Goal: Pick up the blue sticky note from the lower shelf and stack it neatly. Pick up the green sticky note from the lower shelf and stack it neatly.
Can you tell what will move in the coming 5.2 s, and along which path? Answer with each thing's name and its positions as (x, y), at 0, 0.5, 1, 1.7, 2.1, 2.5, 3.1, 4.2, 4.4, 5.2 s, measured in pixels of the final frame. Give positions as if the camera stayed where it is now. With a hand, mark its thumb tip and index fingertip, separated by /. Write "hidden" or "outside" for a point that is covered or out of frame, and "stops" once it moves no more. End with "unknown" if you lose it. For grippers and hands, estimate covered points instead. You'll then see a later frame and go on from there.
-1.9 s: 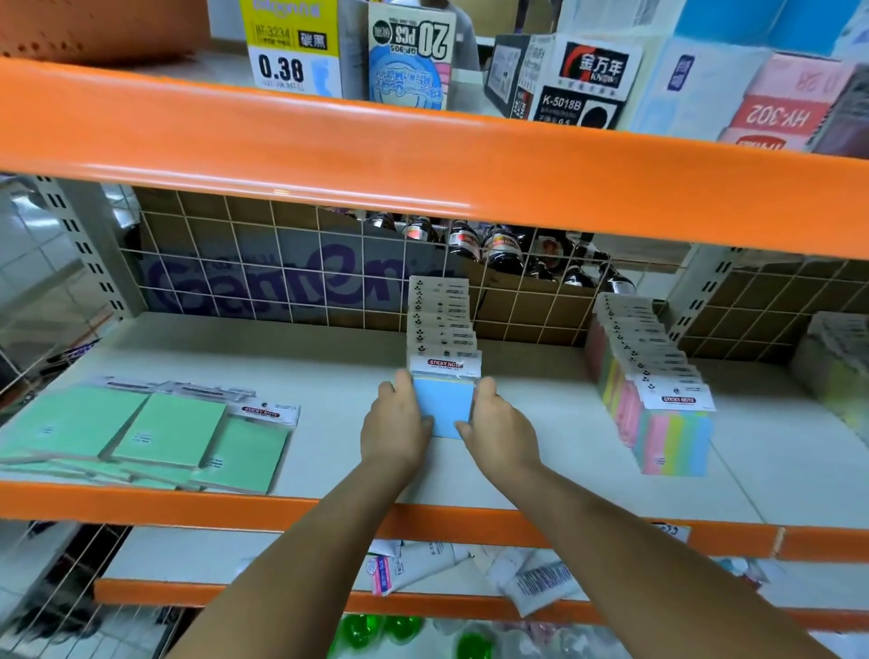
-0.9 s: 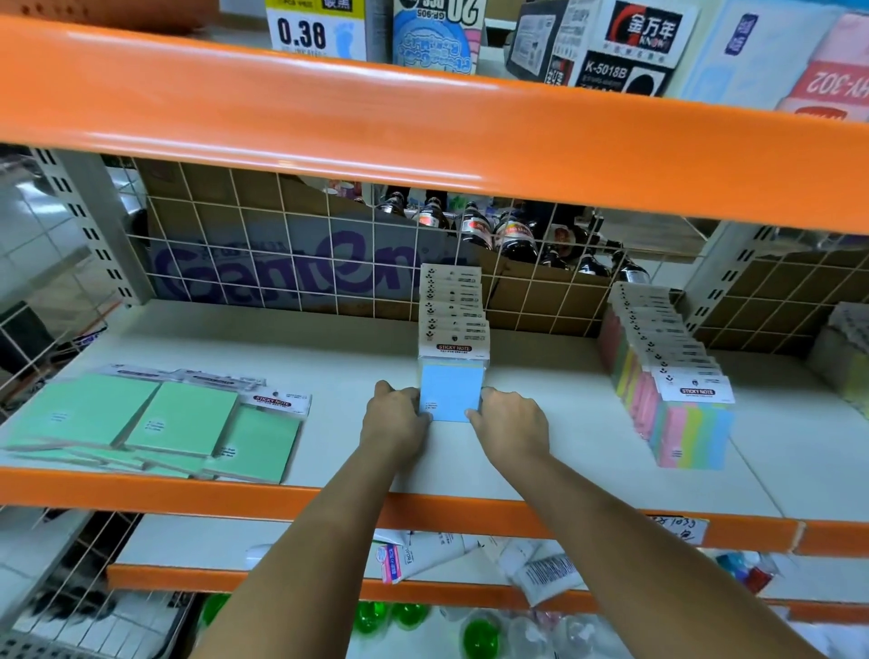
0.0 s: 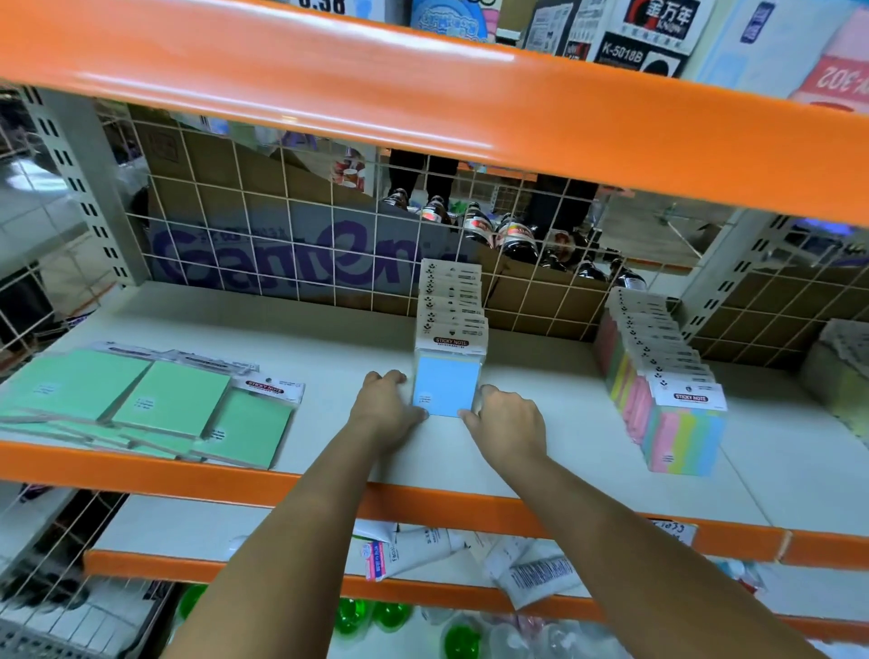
green sticky note pack: (172, 395) (172, 395) (172, 395) (172, 395) (157, 396) (155, 391) (158, 313) (182, 271) (180, 267) (171, 255)
left hand: (424, 408)/(401, 374) (427, 414)/(399, 375) (436, 422)/(404, 379) (146, 340)/(147, 334) (157, 396)/(134, 390) (159, 387)/(141, 379) (168, 324)/(146, 288) (187, 305)/(206, 281) (189, 305)/(200, 293) (173, 315)/(202, 254)
right hand: (465, 400)/(482, 392) (459, 404)/(481, 390) (441, 420)/(482, 407) (249, 401)/(257, 414) (190, 383)/(208, 413) (196, 385)/(205, 403) (197, 322)/(232, 304) (236, 322)/(255, 269) (232, 318)/(245, 278) (242, 320)/(254, 257)

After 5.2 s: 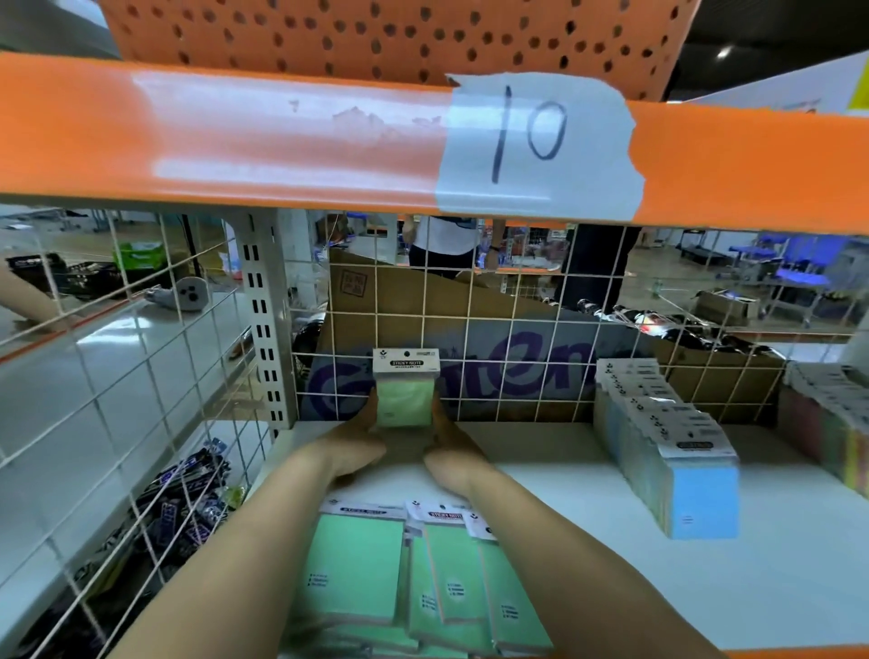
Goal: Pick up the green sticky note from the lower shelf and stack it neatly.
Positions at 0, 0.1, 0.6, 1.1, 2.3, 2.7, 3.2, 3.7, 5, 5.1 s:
green sticky note pack: (352, 563) (352, 563) (352, 563) (352, 563) (386, 483) (409, 420) (403, 406) stops
left hand: (372, 459)/(381, 385) (373, 455)/(381, 390) (383, 433)/(379, 390) (379, 436)/(373, 388) (374, 475)/(335, 477) (386, 447)/(374, 424) (389, 438)/(384, 411) (381, 440)/(371, 391) (353, 466)/(339, 475) (345, 466)/(318, 465)
right hand: (429, 453)/(430, 381) (427, 452)/(430, 388) (430, 451)/(437, 397) (437, 452)/(440, 395) (385, 486)/(419, 478) (431, 449)/(434, 433) (430, 457)/(433, 399) (423, 460)/(427, 406) (430, 473)/(437, 438) (421, 480)/(426, 465)

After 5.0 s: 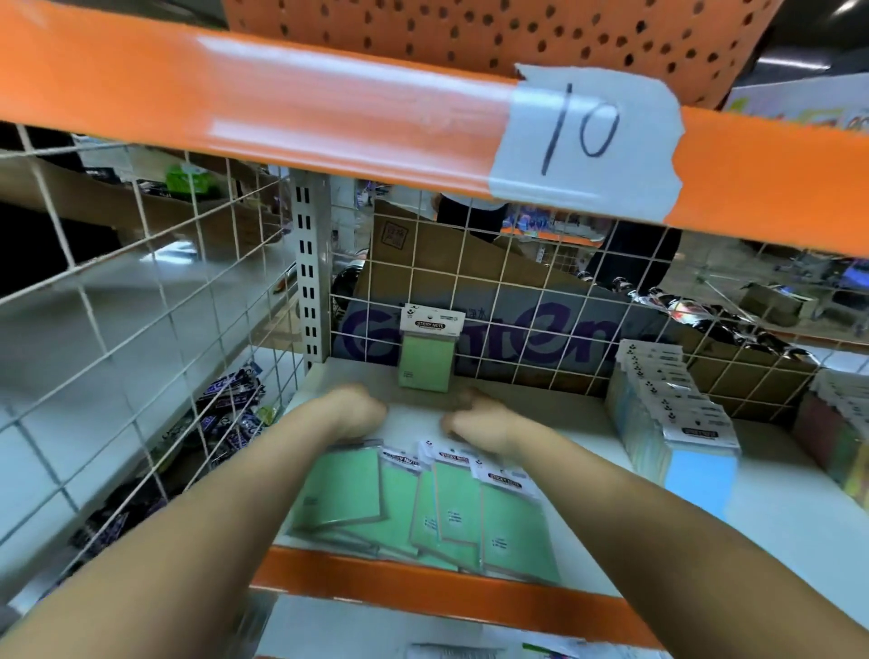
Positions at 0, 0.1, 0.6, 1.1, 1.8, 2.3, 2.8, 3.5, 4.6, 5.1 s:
green sticky note pack: (341, 484) (341, 484) (332, 520) (386, 432) (429, 365) (430, 358) (433, 348) stops
green sticky note pack: (516, 527) (516, 527) (516, 527) (516, 527) (516, 527) (516, 527) (516, 527) (516, 527) (526, 525) (459, 396)
left hand: (377, 403)/(364, 410) (371, 402)/(347, 398) (361, 474)/(311, 488) (383, 419)/(344, 389) (413, 385)/(394, 341) (413, 393)/(396, 352) (404, 384)/(392, 342) (397, 408)/(388, 396) (497, 490)/(493, 501) (424, 422)/(424, 396)
right hand: (445, 420)/(455, 391) (436, 425)/(441, 413) (347, 491)/(374, 485) (388, 443)/(415, 418) (446, 408)/(434, 375) (441, 413)/(442, 365) (447, 414)/(453, 362) (485, 426)/(484, 400) (509, 498)/(542, 509) (479, 413)/(496, 390)

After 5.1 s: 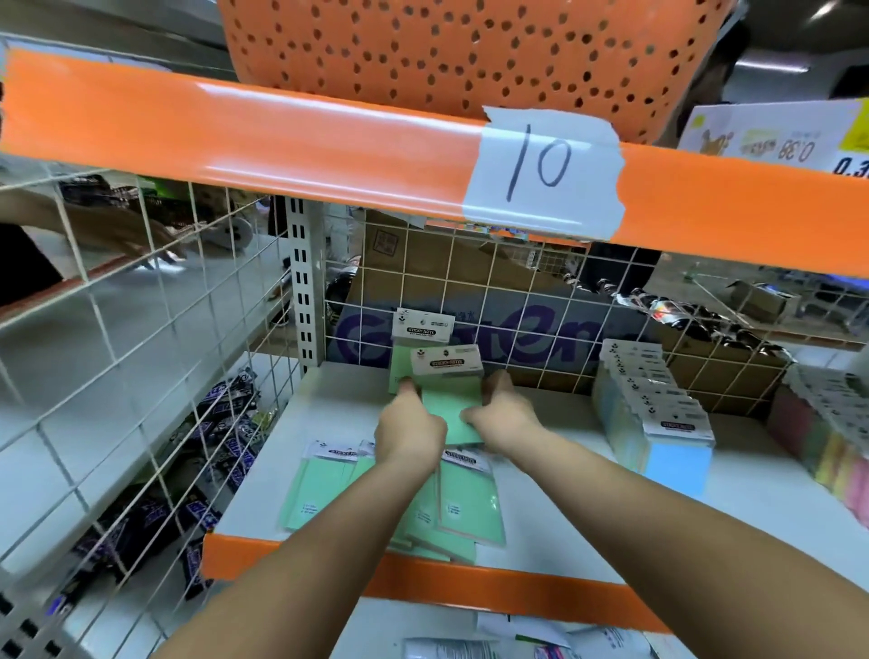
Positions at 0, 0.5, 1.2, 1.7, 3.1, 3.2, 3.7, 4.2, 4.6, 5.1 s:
green sticky note pack: (449, 395) (419, 377) (416, 368) stops
green sticky note pack: (470, 496) (470, 496) (470, 496) (470, 496) (470, 496) (470, 496) (473, 508) (480, 516) (459, 433) (433, 382)
left hand: (417, 420)/(416, 396) (406, 401)/(398, 377) (407, 391)/(408, 379) (396, 398)/(399, 361) (409, 416)/(389, 401) (418, 425)/(399, 417) (452, 483)/(432, 479) (454, 489)/(442, 492) (432, 438)/(421, 411) (410, 410)/(404, 385)
right hand: (468, 411)/(485, 389) (443, 407)/(438, 391) (422, 402)/(417, 377) (429, 400)/(423, 377) (465, 438)/(465, 420) (477, 454)/(476, 449) (470, 493)/(503, 505) (468, 491)/(495, 501) (463, 438)/(481, 433) (446, 420)/(460, 390)

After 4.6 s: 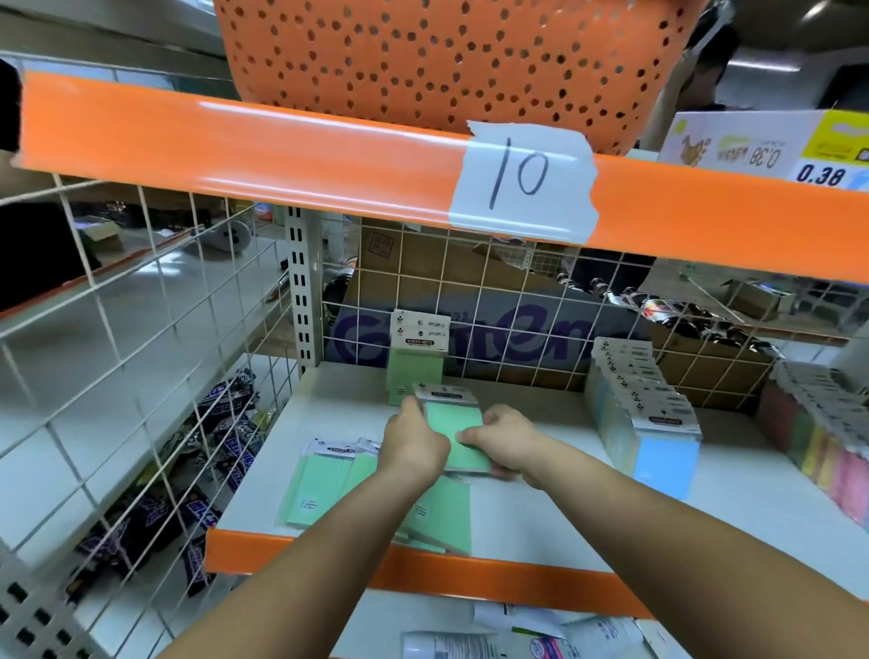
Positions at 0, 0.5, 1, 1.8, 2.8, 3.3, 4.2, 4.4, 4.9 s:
green sticky note pack: (454, 429) (429, 382) (418, 376) (414, 371) stops
green sticky note pack: (441, 512) (441, 512) (441, 512) (441, 512) (441, 512) (443, 510) (430, 468) (424, 434) (412, 384)
left hand: (428, 435)/(417, 408) (407, 408)/(400, 384) (395, 402)/(387, 377) (391, 401)/(392, 386) (362, 399)/(360, 391) (439, 489)/(408, 479) (401, 471)/(384, 456) (392, 436)/(377, 421) (387, 396)/(378, 390)
right hand: (457, 434)/(476, 429) (442, 418)/(456, 388) (427, 409)/(443, 383) (419, 398)/(430, 393) (464, 426)/(462, 414) (426, 497)/(472, 519) (431, 475)/(462, 468) (428, 446)/(454, 440) (428, 404)/(439, 392)

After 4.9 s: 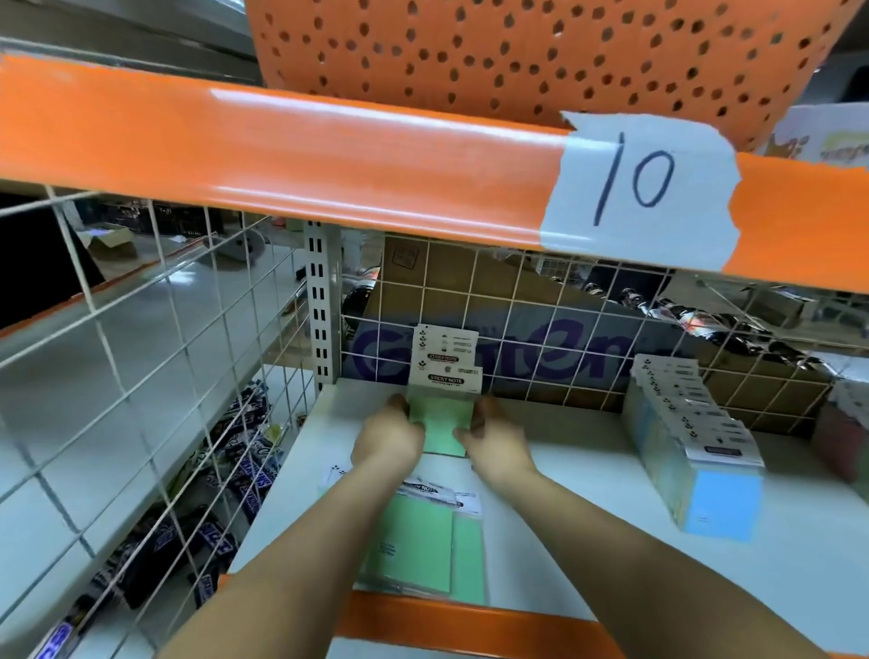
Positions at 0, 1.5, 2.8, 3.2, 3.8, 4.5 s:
green sticky note pack: (413, 539) (413, 539) (419, 530) (421, 505) (434, 414) (436, 401)
left hand: (412, 420)/(402, 413) (396, 434)/(399, 415) (398, 549)/(371, 520) (399, 522)/(375, 498) (407, 452)/(403, 435) (407, 443)/(409, 398)
right hand: (457, 429)/(468, 416) (443, 427)/(466, 417) (407, 572)/(451, 586) (422, 530)/(450, 526) (450, 445)/(464, 433) (449, 430)/(466, 413)

